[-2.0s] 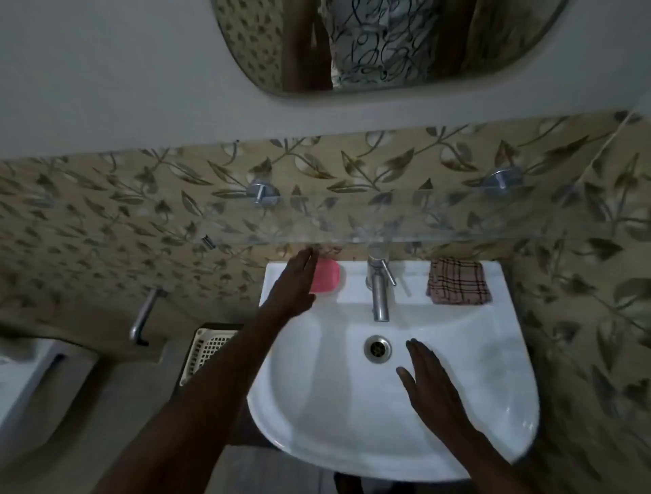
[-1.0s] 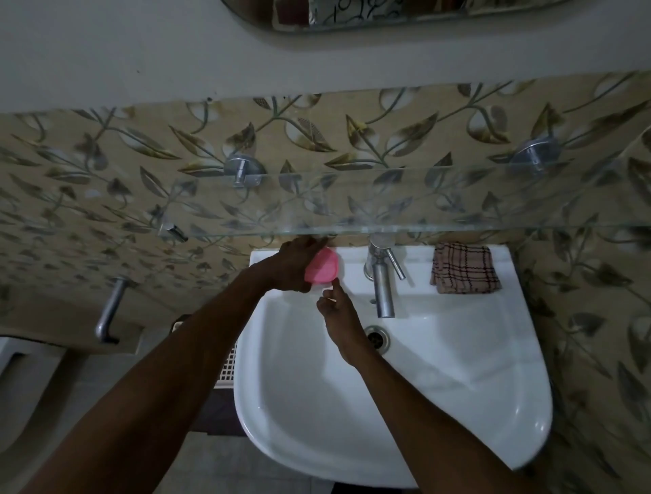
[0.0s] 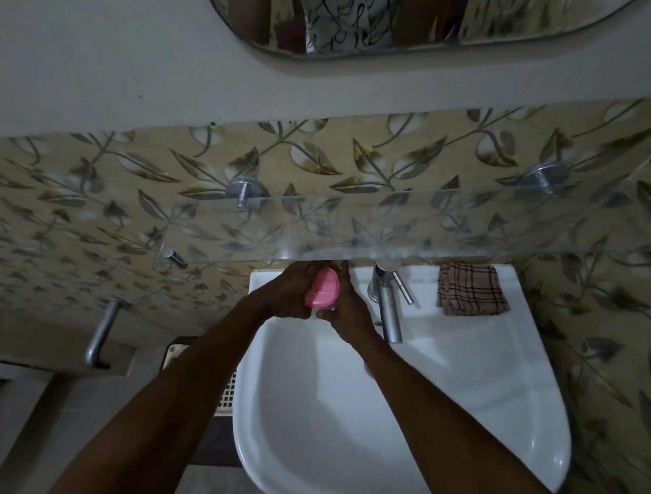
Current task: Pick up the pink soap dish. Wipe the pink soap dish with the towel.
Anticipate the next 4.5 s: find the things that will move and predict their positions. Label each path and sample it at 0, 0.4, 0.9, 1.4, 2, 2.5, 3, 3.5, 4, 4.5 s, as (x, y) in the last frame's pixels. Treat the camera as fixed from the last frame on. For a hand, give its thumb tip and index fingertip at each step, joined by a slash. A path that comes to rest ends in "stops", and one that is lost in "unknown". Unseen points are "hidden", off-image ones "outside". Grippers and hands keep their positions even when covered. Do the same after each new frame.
pink soap dish: (321, 288) (325, 285) (332, 326) (350, 382) (355, 395) (348, 393) (357, 405) (373, 409) (374, 391) (356, 376)
plaid towel: (471, 288) (471, 288) (471, 288) (471, 288) (465, 288) (460, 347) (465, 391) (467, 405) (441, 380) (428, 378)
left hand: (303, 315)/(324, 266) (309, 310)/(320, 269) (330, 356)/(312, 290) (313, 356)/(359, 384) (355, 381)/(377, 392) (336, 374)/(369, 384) (350, 386)/(379, 391) (364, 386)/(400, 387) (369, 363)/(412, 378) (349, 354)/(381, 360)
right hand: (317, 308)/(337, 259) (319, 288)/(323, 285) (359, 323)/(343, 334) (384, 357)/(379, 383) (457, 308)/(460, 302) (498, 337)/(475, 332) (466, 344)/(457, 347) (471, 363)/(461, 365) (472, 314)/(429, 329) (444, 346)/(436, 350)

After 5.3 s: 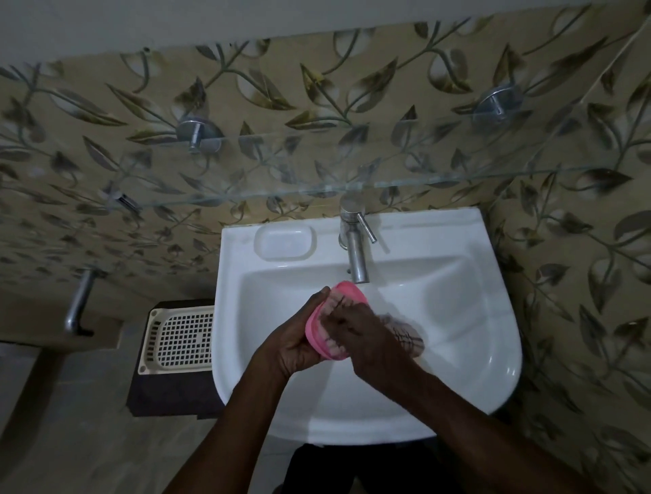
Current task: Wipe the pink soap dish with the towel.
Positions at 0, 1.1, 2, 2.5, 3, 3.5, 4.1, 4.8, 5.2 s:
pink soap dish: (334, 321) (333, 322) (332, 310) (329, 309) (318, 298) (320, 290) (318, 293) (309, 305) (306, 298)
plaid towel: (378, 326) (348, 306) (345, 295) (353, 343) (343, 333) (337, 334) (337, 331) (341, 311) (349, 310)
left hand: (340, 297)/(360, 313) (334, 310)/(354, 305) (329, 302)/(345, 294) (321, 301)/(338, 294) (312, 286)/(330, 284) (313, 284)/(336, 279) (319, 284)/(335, 276) (313, 295)/(323, 294) (291, 289)/(314, 281)
right hand: (346, 324)/(330, 314) (352, 306)/(346, 289) (347, 296)/(346, 291) (349, 305)/(348, 309) (348, 329)/(336, 314) (340, 306)/(336, 304) (334, 281)/(328, 272) (350, 282)/(345, 271) (362, 275)/(357, 255)

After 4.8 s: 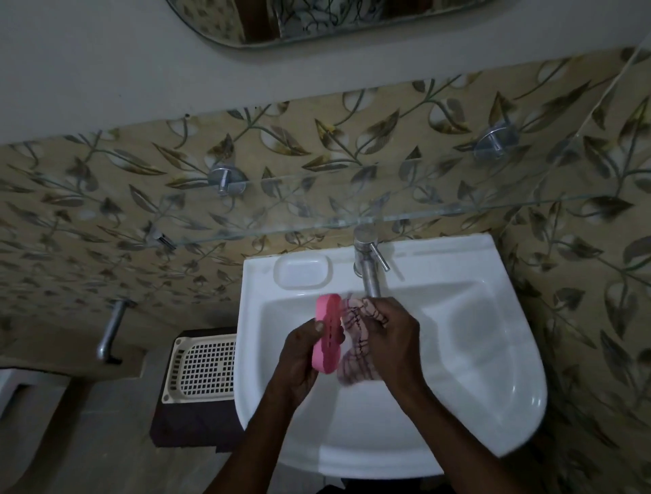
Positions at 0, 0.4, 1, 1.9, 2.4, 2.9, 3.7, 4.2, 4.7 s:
pink soap dish: (328, 333) (325, 326) (333, 331) (329, 312) (324, 315) (323, 324) (345, 355) (337, 339) (329, 331)
plaid towel: (359, 339) (366, 338) (355, 382) (360, 386) (362, 375) (361, 374) (354, 332) (344, 325) (336, 353)
left hand: (331, 324)/(341, 322) (311, 318)/(332, 310) (333, 324)/(348, 313) (307, 302)/(336, 290) (304, 316)/(312, 310) (308, 311)/(329, 310) (343, 329)/(360, 329) (325, 324)/(349, 318) (312, 317)/(330, 307)
right hand: (367, 310)/(361, 300) (378, 303)/(372, 284) (340, 312)/(336, 307) (349, 339)/(352, 339) (353, 338)/(360, 340) (342, 354)/(351, 347) (356, 331)/(340, 329) (342, 333)/(333, 326) (350, 363)/(327, 353)

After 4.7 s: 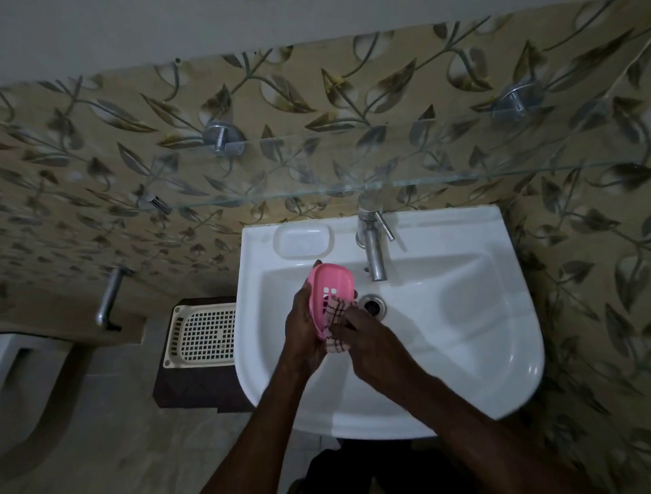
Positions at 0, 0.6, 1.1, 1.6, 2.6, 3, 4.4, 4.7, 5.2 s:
pink soap dish: (331, 299) (334, 297) (322, 301) (329, 283) (324, 292) (328, 293) (297, 285) (295, 290) (309, 286)
plaid towel: (338, 321) (342, 320) (339, 316) (347, 319) (331, 283) (358, 311) (347, 297) (358, 294) (361, 291)
left hand: (314, 286)/(332, 276) (317, 279)/(336, 274) (307, 282)/(330, 285) (316, 268)/(337, 268) (323, 266)/(345, 271) (334, 266)/(353, 279) (289, 262)/(318, 271) (278, 268)/(318, 273) (296, 268)/(333, 270)
right hand: (351, 331)/(328, 322) (352, 319)/(346, 325) (340, 319)/(339, 324) (338, 294)/(328, 277) (335, 304)/(322, 287) (348, 284)/(342, 260) (355, 269)/(349, 259) (369, 270)/(354, 251) (359, 291)/(353, 274)

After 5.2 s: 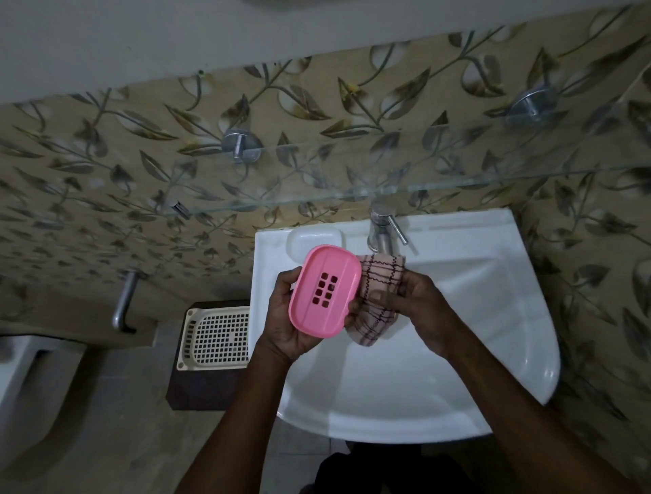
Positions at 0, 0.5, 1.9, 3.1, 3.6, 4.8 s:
pink soap dish: (324, 290) (329, 303) (326, 288) (332, 300) (329, 299) (329, 314)
plaid towel: (375, 295) (337, 263) (360, 340) (358, 332) (357, 353) (364, 311)
left hand: (312, 273)/(347, 275) (325, 266)/(352, 277) (329, 277)/(303, 249) (313, 297)/(315, 303) (315, 310)/(327, 318) (313, 292)/(344, 294)
right hand: (373, 295)/(367, 278) (347, 270)/(332, 246) (353, 286)/(357, 304) (351, 291)/(359, 294) (353, 312)/(357, 322) (356, 323)/(336, 308)

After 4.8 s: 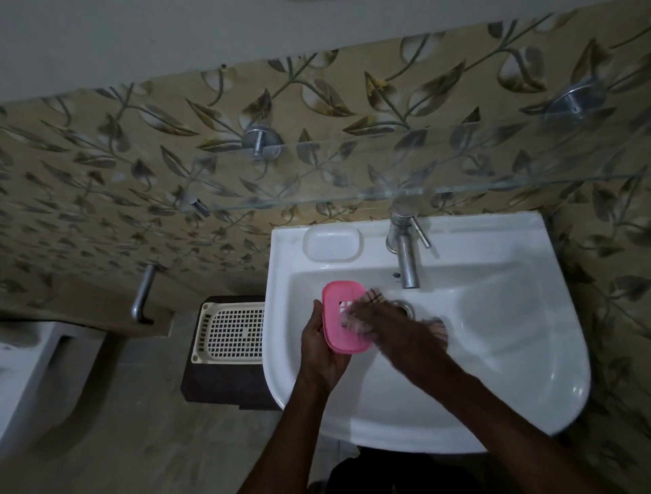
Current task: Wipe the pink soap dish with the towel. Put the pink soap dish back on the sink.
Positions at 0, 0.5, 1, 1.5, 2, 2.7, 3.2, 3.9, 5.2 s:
pink soap dish: (346, 317) (351, 322) (343, 316) (347, 328) (348, 306) (483, 244) (467, 236) (461, 236) (461, 236)
plaid towel: (381, 316) (375, 348) (398, 353) (417, 362) (404, 386) (469, 364) (479, 346) (458, 328) (381, 330)
left hand: (330, 294)/(360, 296) (332, 307)/(357, 305) (323, 299)/(353, 299) (328, 306)/(359, 312) (329, 283)/(353, 288) (508, 271)/(497, 223) (488, 253)/(487, 215) (445, 321)/(438, 307) (373, 339)/(371, 307)
right hand: (374, 327)/(353, 311) (360, 306)/(354, 291) (368, 286)/(365, 281) (385, 353)/(362, 355) (374, 324)/(370, 330) (484, 329)/(476, 320) (508, 318)/(489, 308) (453, 327)/(453, 309) (395, 311)/(378, 316)

